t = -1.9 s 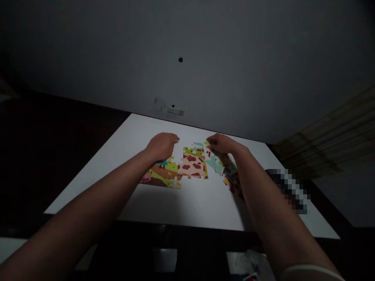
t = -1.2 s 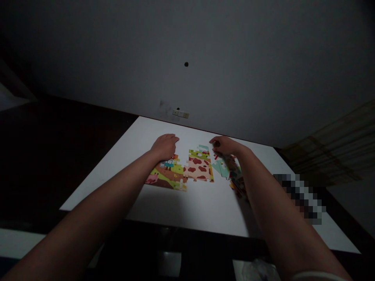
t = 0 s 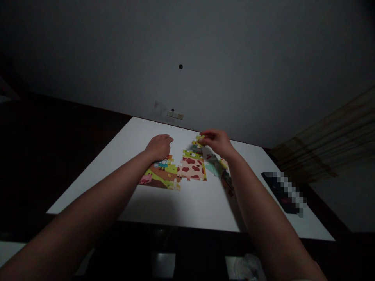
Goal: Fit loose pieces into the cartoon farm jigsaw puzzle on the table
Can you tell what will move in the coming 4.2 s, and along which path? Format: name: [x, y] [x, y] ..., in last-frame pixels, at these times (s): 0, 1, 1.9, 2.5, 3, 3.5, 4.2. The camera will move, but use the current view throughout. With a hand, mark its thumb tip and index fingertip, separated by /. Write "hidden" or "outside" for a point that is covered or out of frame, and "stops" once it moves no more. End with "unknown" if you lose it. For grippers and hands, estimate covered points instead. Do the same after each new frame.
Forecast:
lime green puzzle piece: [198, 141] [177, 153] [177, 154] [179, 154] [179, 154] [180, 153] [181, 152]
left hand: [168, 146]/[174, 140] [168, 145]/[173, 141] [168, 145]/[173, 140] [168, 145]/[173, 140] [168, 145]/[173, 140] [170, 144]/[174, 141] [178, 153]/[180, 145]
right hand: [199, 141]/[199, 137] [179, 151]/[174, 149] [180, 152]/[175, 149] [190, 148]/[182, 146] [179, 159]/[177, 152] unknown

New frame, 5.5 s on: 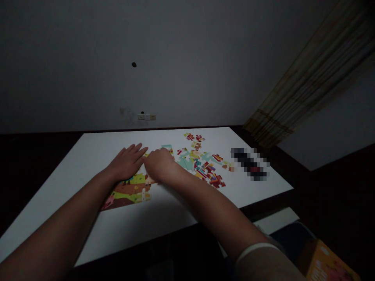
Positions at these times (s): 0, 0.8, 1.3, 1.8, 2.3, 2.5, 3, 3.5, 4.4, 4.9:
pale mint puzzle piece: [186, 162] [186, 162] [186, 162] [186, 162] [185, 163] [189, 150] hidden hidden hidden hidden
left hand: [144, 157]/[146, 149] [141, 156]/[140, 146] [141, 156]/[140, 146] [142, 156]/[140, 146] [142, 156]/[140, 146] [142, 156]/[140, 146] [141, 157]/[140, 146] [142, 155]/[140, 146] [129, 146]/[137, 145] [116, 142]/[123, 142]

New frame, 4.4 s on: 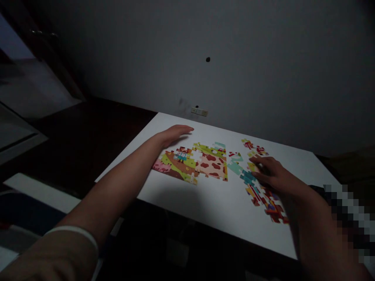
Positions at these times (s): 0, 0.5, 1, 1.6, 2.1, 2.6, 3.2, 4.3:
yellow-green puzzle piece: [254, 166] [259, 164] [163, 154] [156, 154] [158, 150] stops
left hand: [191, 130]/[195, 131] [182, 123]/[186, 125] [164, 134]/[167, 130] [165, 132]/[168, 131] [166, 130]/[167, 125] unknown
right hand: [253, 172]/[250, 162] [258, 165]/[258, 162] [164, 153]/[155, 151] [154, 153]/[144, 156] [171, 176]/[166, 170] [320, 216]/[305, 202] [301, 213]/[292, 201] [296, 212]/[289, 203]

